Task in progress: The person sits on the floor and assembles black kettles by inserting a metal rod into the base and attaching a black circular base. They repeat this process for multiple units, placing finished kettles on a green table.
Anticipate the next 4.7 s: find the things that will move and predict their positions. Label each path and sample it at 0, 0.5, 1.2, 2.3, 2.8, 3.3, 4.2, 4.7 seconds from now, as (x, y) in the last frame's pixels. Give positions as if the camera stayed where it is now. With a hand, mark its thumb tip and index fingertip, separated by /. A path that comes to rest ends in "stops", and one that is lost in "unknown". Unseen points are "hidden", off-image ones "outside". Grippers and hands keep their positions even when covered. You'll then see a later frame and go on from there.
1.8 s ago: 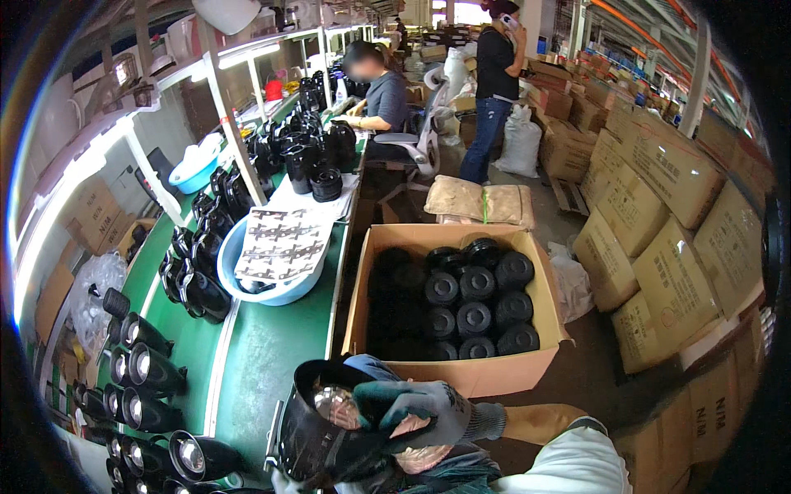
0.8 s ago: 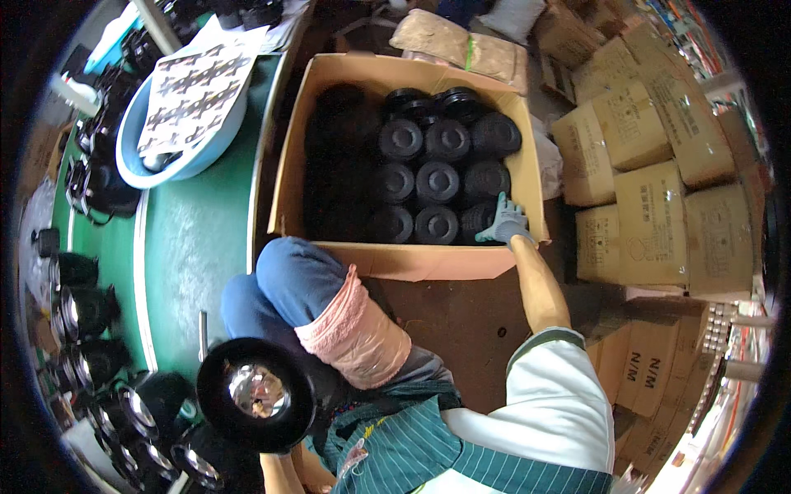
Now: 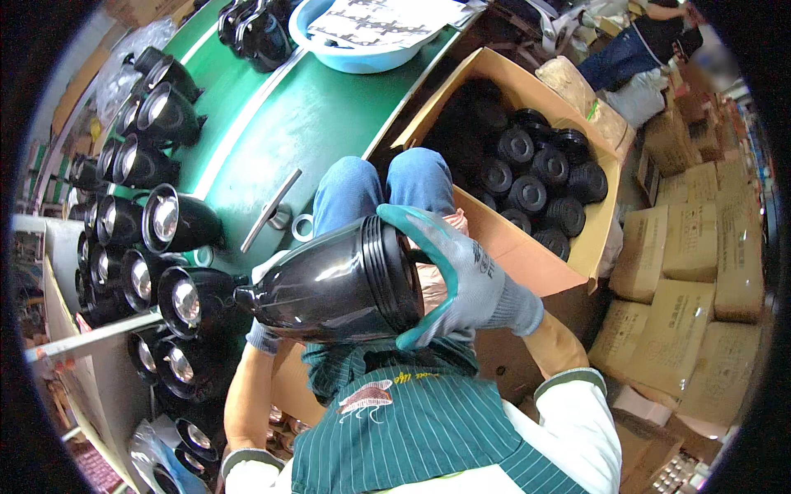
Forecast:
black kettle: (328, 287) (336, 283) (341, 282) (353, 267) (344, 267) (339, 258) (383, 287) (391, 302)
black circular base: (398, 274) (412, 276) (425, 265) (439, 232) (439, 234) (440, 226) (387, 269) (395, 286)
metal T-handle wrench: (272, 211) (272, 211) (272, 211) (272, 211) (272, 211) (272, 211) (274, 192) (395, 240)
left hand: (299, 273)/(304, 260) (289, 258)/(308, 247) (291, 260)/(316, 248) (285, 262)/(294, 239) (275, 271)/(271, 238) (289, 258)/(280, 226) (275, 212)/(259, 193) (383, 288)/(365, 227)
right hand: (406, 346)/(388, 210) (405, 338)/(379, 225) (397, 334)/(374, 215) (412, 252)/(396, 187) (414, 245)/(410, 200) (417, 276)/(410, 197) (375, 307)/(425, 220) (424, 183)/(395, 167)

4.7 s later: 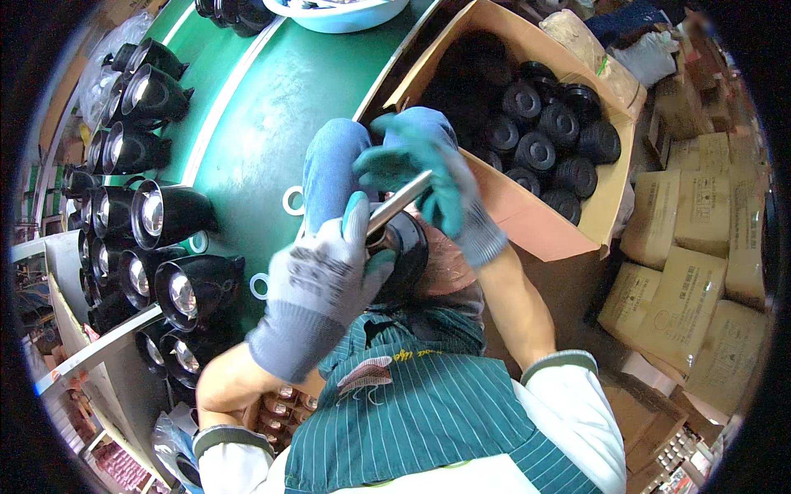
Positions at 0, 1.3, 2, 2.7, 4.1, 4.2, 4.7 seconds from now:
black kettle: (393, 269) (393, 269) (395, 169) (201, 38) (208, 29) stops
black kettle: (157, 59) (157, 59) (157, 59) (157, 59) (316, 181) (323, 209) (276, 228)
black circular base: (398, 253) (398, 253) (471, 114) hidden hidden hidden hidden
metal T-handle wrench: (389, 212) (353, 218) (271, 163) stops
left hand: (379, 266)/(355, 200) (273, 97)/(329, 94) (292, 251)/(258, 218) (203, 34)/(186, 36) (221, 217)/(200, 150) (242, 237)/(207, 177) (292, 219)/(286, 190)
right hand: (419, 146)/(386, 130) (440, 271)/(423, 194) (472, 156)/(461, 121) (377, 69)/(334, 80) (358, 220)/(333, 157) (415, 244)/(413, 177) (420, 265)/(426, 217)

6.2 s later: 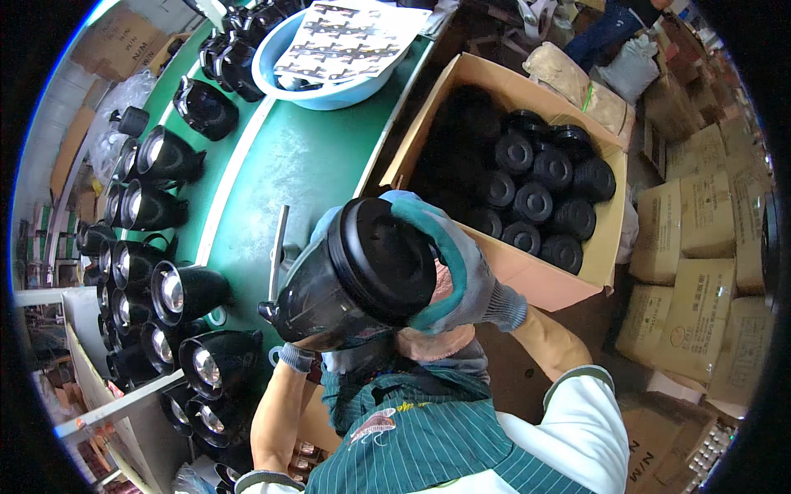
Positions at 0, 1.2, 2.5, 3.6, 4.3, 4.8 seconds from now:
black kettle: (340, 282) (376, 320) (337, 312) (348, 331) (342, 317) (340, 336)
black circular base: (386, 259) (440, 291) (404, 284) (411, 348) (415, 340) (402, 367)
left hand: (336, 306)/(336, 269) (293, 334)/(292, 315) (268, 327)/(263, 304) (291, 325)/(288, 299) (272, 291)/(244, 250) (237, 333)/(266, 314)
right hand: (406, 324)/(409, 209) (406, 267)/(383, 245) (398, 323)/(391, 251) (424, 406)/(398, 291) (415, 389)/(406, 267) (394, 418)/(362, 337)

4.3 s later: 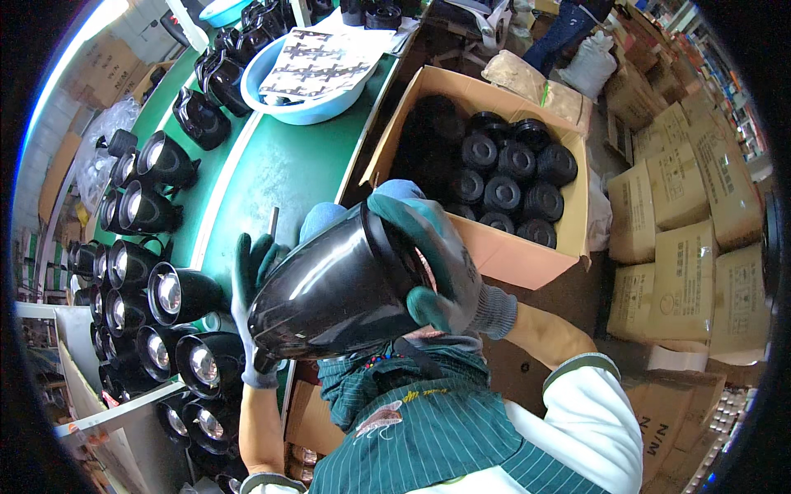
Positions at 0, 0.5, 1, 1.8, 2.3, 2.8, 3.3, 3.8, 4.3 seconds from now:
black kettle: (334, 287) (330, 303) (258, 273) (210, 131) (208, 115) stops
black kettle: (167, 161) (167, 161) (167, 161) (164, 157) (168, 161) (225, 210) (331, 296) (289, 282) (307, 276)
black circular base: (402, 262) (394, 292) (381, 233) hidden hidden hidden hidden hidden hidden
left hand: (268, 268)/(241, 237) (234, 316)/(262, 296) (252, 317)/(195, 258) (168, 145)/(152, 134) (170, 175)/(161, 163) (201, 268)/(198, 238) (293, 293)/(280, 269) (300, 275)/(315, 262) (288, 265)/(310, 243)
right hand: (409, 310)/(387, 202) (394, 363)/(356, 254) (353, 250)/(335, 205) (229, 128)/(227, 142) (221, 138)/(229, 144) (267, 234)/(238, 210) (413, 321)/(401, 250) (423, 164)/(439, 157) (417, 162)/(427, 165)

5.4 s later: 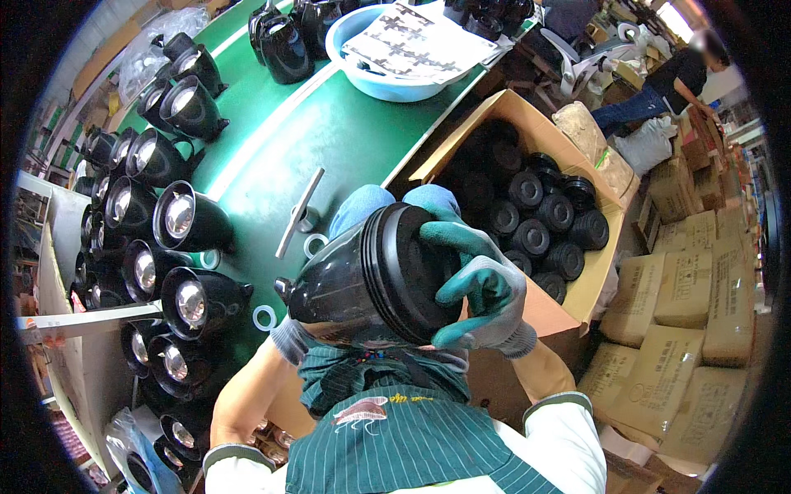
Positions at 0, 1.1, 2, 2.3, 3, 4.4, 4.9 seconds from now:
black kettle: (349, 284) (341, 291) (327, 285) (333, 287) (377, 315) (386, 328) (386, 328)
black circular base: (414, 274) (430, 259) (411, 269) (413, 266) (379, 297) (384, 310) (384, 310)
metal T-handle wrench: (300, 214) (300, 214) (300, 214) (300, 214) (303, 201) (385, 298) (396, 287)
left hand: (348, 282)/(373, 267) (284, 278)/(276, 252) (272, 281)/(281, 268) (273, 274)/(273, 250) (315, 219)/(287, 195) (352, 258)/(348, 226) (435, 221)/(446, 216)
right hand: (426, 348)/(446, 298) (426, 272)/(419, 218) (391, 347)/(396, 224) (408, 268)/(401, 215) (363, 328)/(377, 253) (448, 267)/(416, 257) (386, 410)/(398, 383)

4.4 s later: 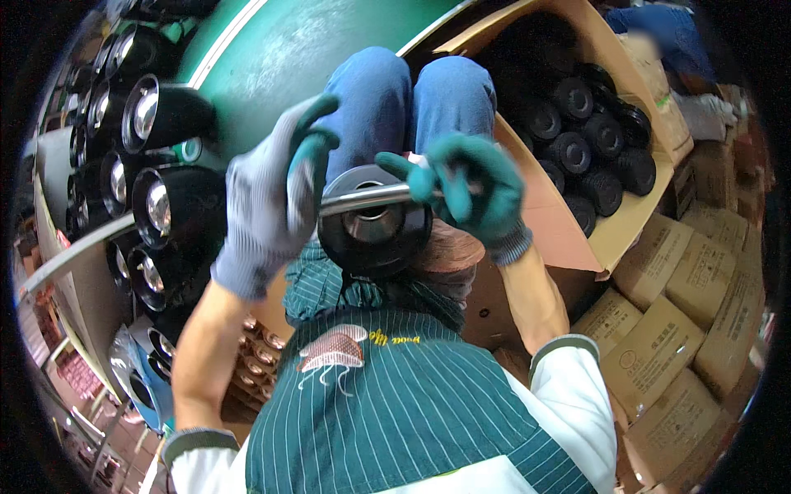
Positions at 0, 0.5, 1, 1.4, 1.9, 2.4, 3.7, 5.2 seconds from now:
black kettle: (374, 245) (374, 245) (374, 245) (373, 231) (289, 22) outside outside outside
black kettle: outside outside outside outside outside outside (302, 117) (335, 146)
black circular base: (374, 222) (374, 222) (374, 222) (383, 195) outside hidden hidden hidden
metal T-handle wrench: (371, 201) (383, 181) (352, 96) (267, 77) stops
left hand: (315, 140)/(329, 95) (461, 99)/(479, 96) (270, 46)/(313, 68) (274, 98)/(260, 92) (252, 94)/(208, 33) outside (188, 162)/(193, 102) (328, 128)/(341, 119)
right hand: (471, 167)/(426, 144) (360, 351)/(379, 318) (414, 284)/(482, 160) (384, 281)/(404, 184) outside outside/(335, 3) (361, 181)/(353, 88) (528, 153)/(554, 71)

